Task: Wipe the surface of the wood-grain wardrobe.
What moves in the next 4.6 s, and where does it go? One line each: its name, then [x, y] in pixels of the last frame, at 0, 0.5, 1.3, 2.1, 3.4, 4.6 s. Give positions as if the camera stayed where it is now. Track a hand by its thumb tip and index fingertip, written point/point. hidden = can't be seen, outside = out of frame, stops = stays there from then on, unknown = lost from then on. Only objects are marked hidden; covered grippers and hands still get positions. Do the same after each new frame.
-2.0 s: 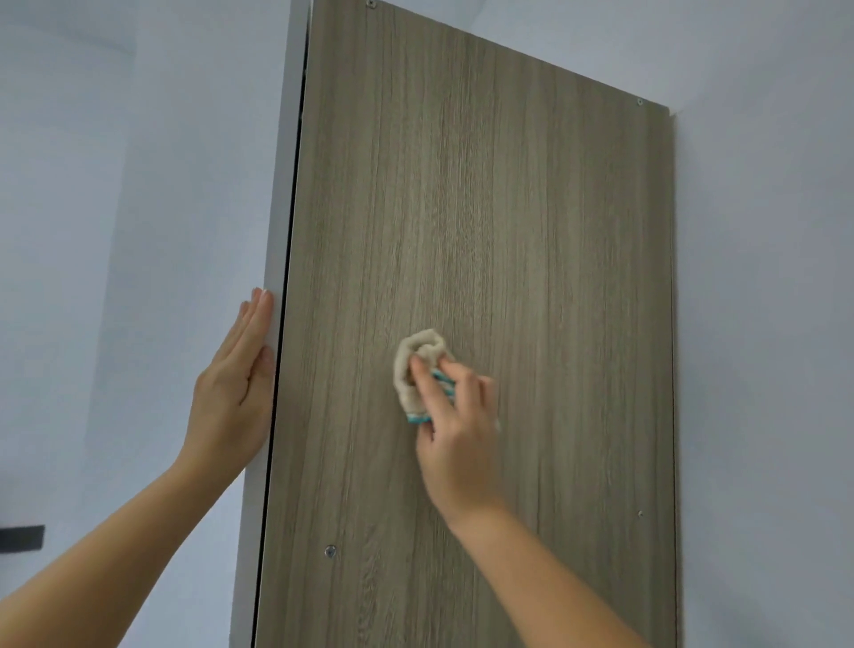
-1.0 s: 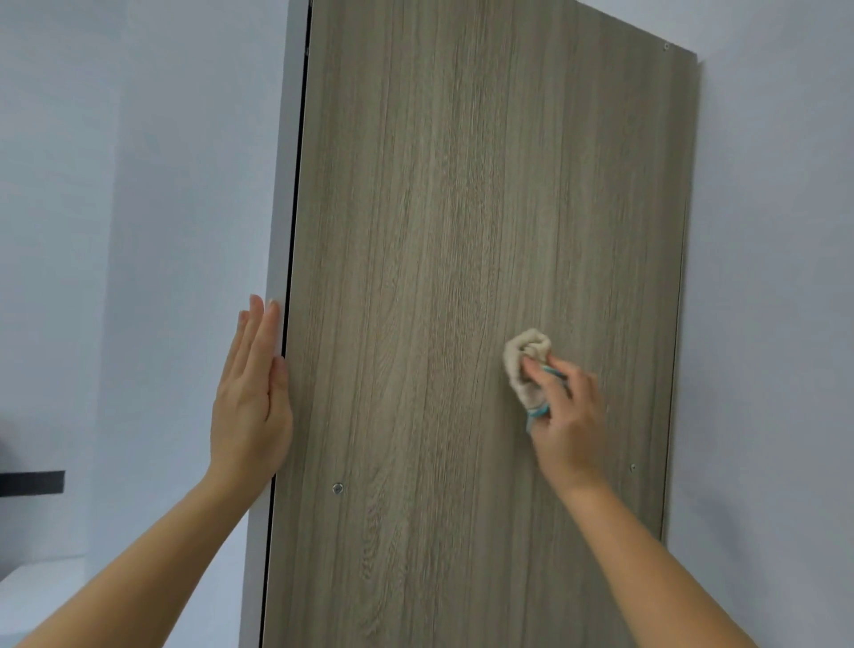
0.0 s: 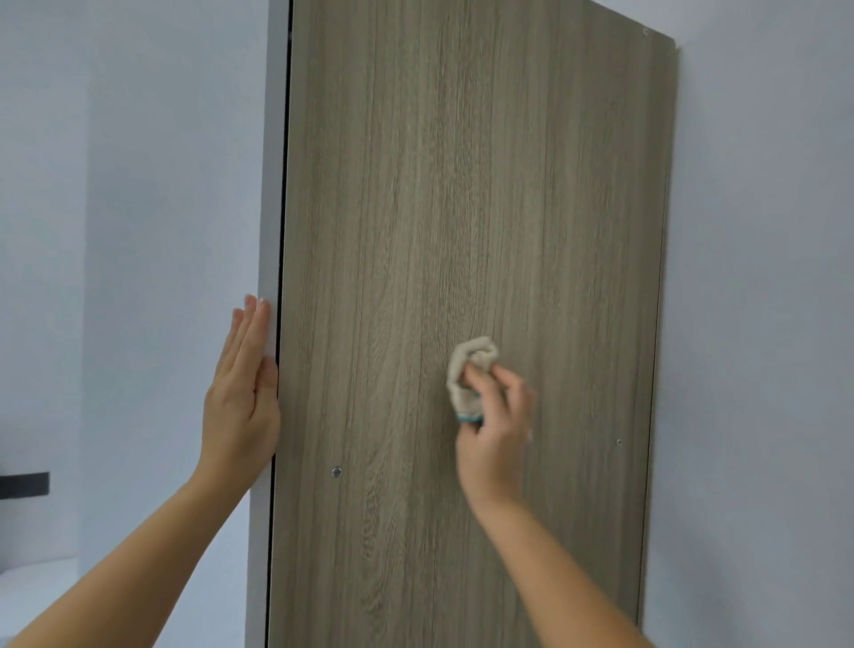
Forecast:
beige cloth with teal trim: [471, 377] [295, 450] [525, 407] [585, 419] [500, 472] [367, 521]
left hand: [263, 359]/[263, 302] [243, 380]/[265, 326] [269, 399]/[261, 344] [269, 401]/[261, 346] [268, 454]/[263, 396] [260, 477]/[258, 422]
right hand: [471, 412]/[469, 368] [291, 455]/[276, 439] [525, 438]/[522, 399] [576, 458]/[580, 418] [494, 494]/[489, 467] [368, 543]/[357, 511]

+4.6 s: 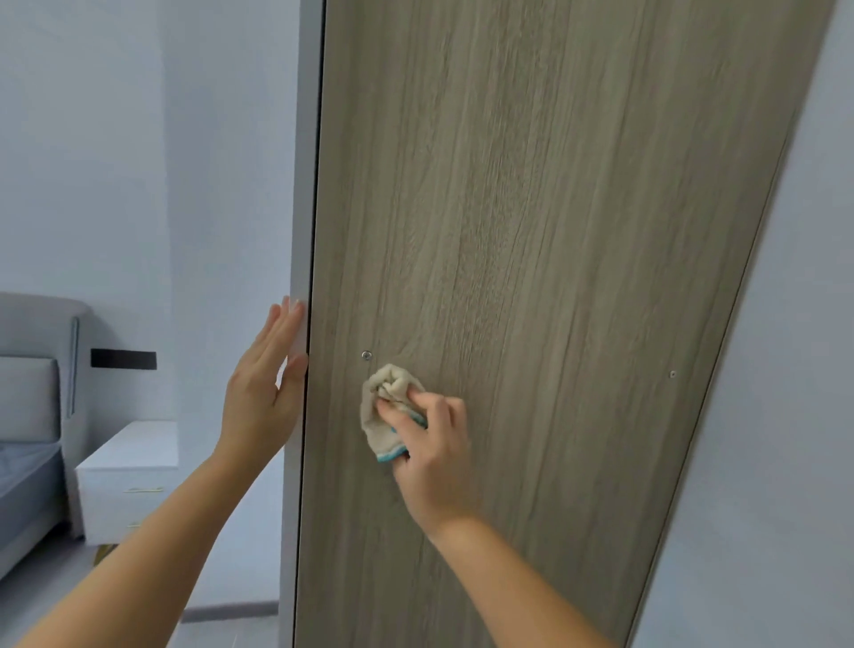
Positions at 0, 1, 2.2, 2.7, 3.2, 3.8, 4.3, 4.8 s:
beige cloth with teal trim: [392, 409] [642, 407] [341, 474] [427, 486] [661, 478] [572, 485] [310, 545] [570, 494]
left hand: [297, 353]/[294, 301] [303, 381]/[295, 328] [304, 384]/[291, 332] [300, 414]/[291, 365] [295, 443]/[288, 394] [291, 534]/[282, 493] [288, 563]/[276, 553] [290, 568]/[276, 550]
right hand: [393, 429]/[383, 397] [634, 440]/[642, 410] [339, 479]/[341, 481] [429, 495]/[426, 488] [658, 508]/[667, 479] [562, 497]/[571, 472] [323, 554]/[307, 543] [566, 518]/[573, 491]

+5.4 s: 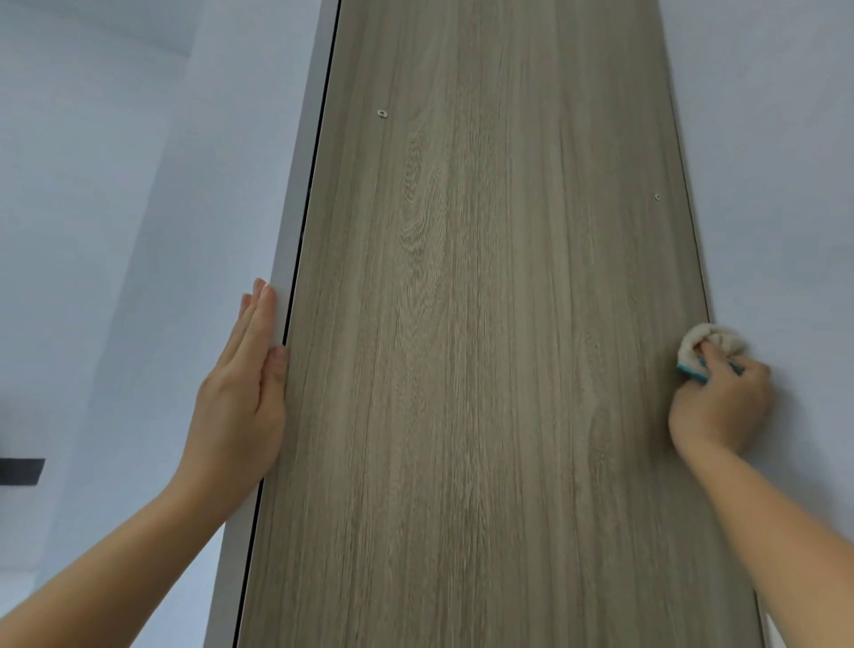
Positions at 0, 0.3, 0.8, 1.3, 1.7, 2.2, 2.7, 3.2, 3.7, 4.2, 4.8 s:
beige cloth with teal trim: [705, 350] [595, 335] [319, 459] [463, 403] [702, 420] [620, 424] [285, 606] [494, 501] [677, 472] [731, 500] [485, 553]
left hand: [274, 348]/[267, 281] [273, 350]/[266, 283] [264, 350]/[270, 288] [267, 413]/[253, 343] [270, 417]/[254, 344] [266, 417]/[253, 347] [258, 416]/[257, 344] [269, 473]/[250, 392] [274, 484]/[250, 399] [270, 480]/[249, 401] [260, 483]/[247, 403]
right hand: [704, 383]/[709, 347] [597, 376]/[593, 329] [318, 468]/[302, 439] [479, 419]/[464, 387] [690, 463]/[704, 416] [612, 461]/[614, 412] [296, 611]/[274, 590] [511, 514]/[494, 484] [684, 517]/[678, 463] [718, 547]/[728, 490] [494, 602]/[483, 541]

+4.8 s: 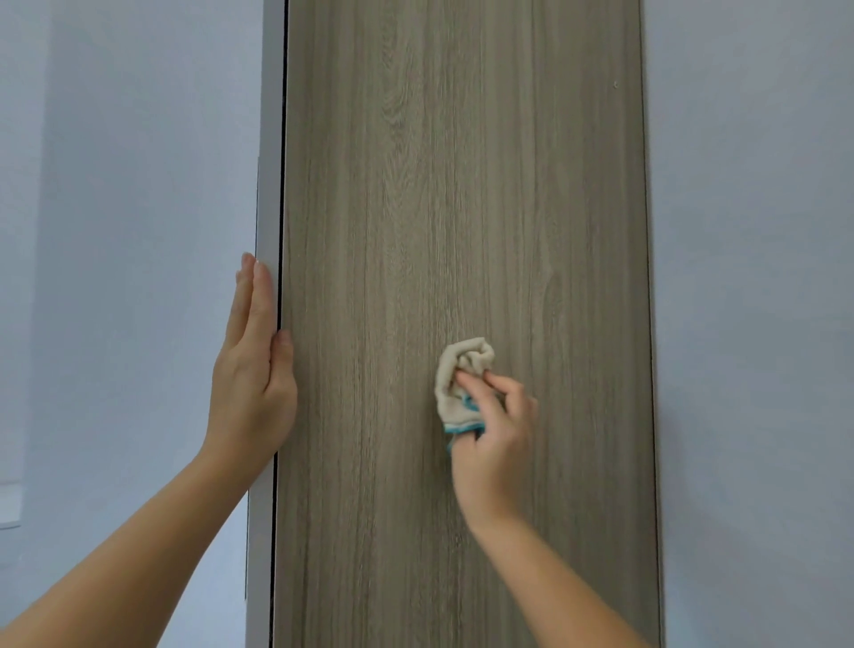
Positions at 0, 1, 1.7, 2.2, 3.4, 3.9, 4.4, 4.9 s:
beige cloth with teal trim: [463, 385] [535, 398] [640, 388] [413, 468] [499, 534] [467, 497] [507, 438] [618, 352]
left hand: [277, 331]/[258, 259] [286, 414]/[256, 346] [287, 418]/[254, 351] [278, 423]/[254, 350] [464, 563]/[461, 554] [453, 490]/[404, 454] [510, 451]/[519, 425] [581, 361]/[590, 362]
right hand: [470, 418]/[462, 375] [540, 424]/[535, 388] [632, 415]/[643, 383] [424, 497]/[414, 455] [514, 514]/[545, 484] [544, 529]/[557, 513] [606, 556]/[597, 527] [638, 545]/[659, 514]

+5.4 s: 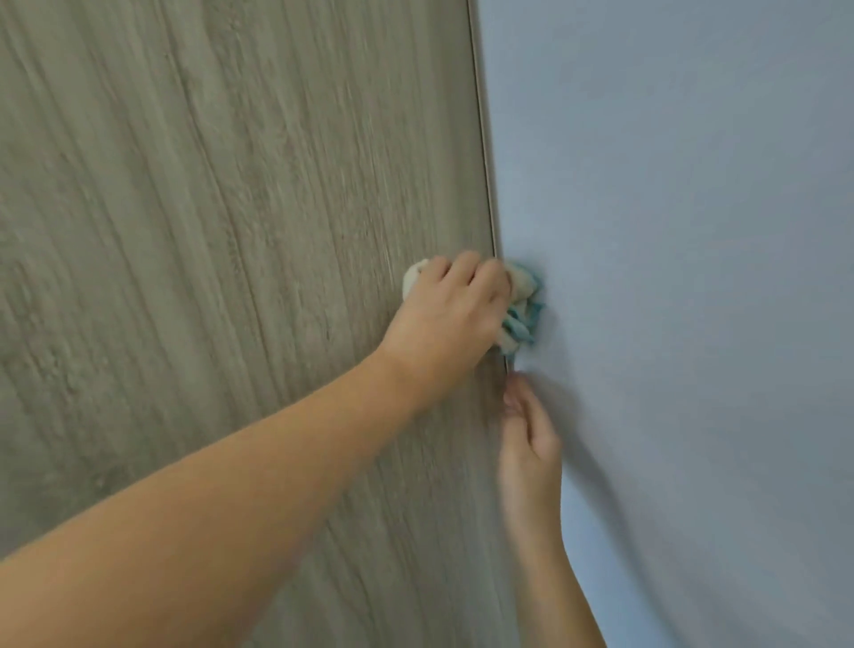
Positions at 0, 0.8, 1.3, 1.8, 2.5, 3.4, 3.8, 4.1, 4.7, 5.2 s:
beige cloth with teal trim: [494, 298] [411, 438] [343, 354] [192, 340] [24, 481] outside outside outside outside outside
left hand: [474, 297]/[481, 285] [409, 440]/[422, 420] [328, 366]/[356, 325] [157, 331]/[204, 282] outside/[30, 421] outside outside outside outside outside
right hand: [508, 408]/[509, 372] [499, 436]/[499, 406] [465, 441]/[469, 411] [412, 471]/[419, 432] [309, 516]/[322, 463] [224, 568]/[228, 498] outside/[107, 546] outside outside outside

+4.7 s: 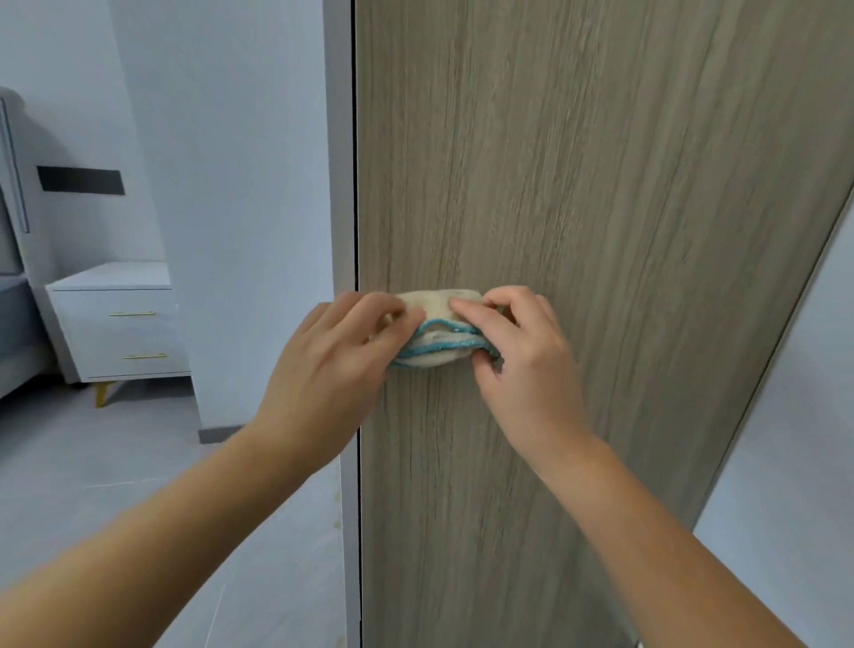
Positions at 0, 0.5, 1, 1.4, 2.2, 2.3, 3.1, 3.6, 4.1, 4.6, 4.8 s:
beige cloth with teal trim: [435, 327] [425, 548] [421, 559] [417, 553] outside outside outside [468, 557] [515, 380] [568, 154] [570, 168]
left hand: [375, 338]/[403, 306] [387, 556]/[406, 535] [374, 581]/[354, 587] [396, 558]/[408, 568] outside outside outside [444, 555]/[452, 566] [477, 379]/[490, 393] [520, 148]/[513, 176] [529, 160]/[527, 187]
right hand: [487, 346]/[465, 297] [469, 545]/[444, 527] [466, 577]/[484, 602] [444, 533]/[435, 564] outside outside outside [488, 536]/[487, 536] [541, 357]/[540, 357] [601, 118]/[603, 136] [597, 139]/[607, 151]

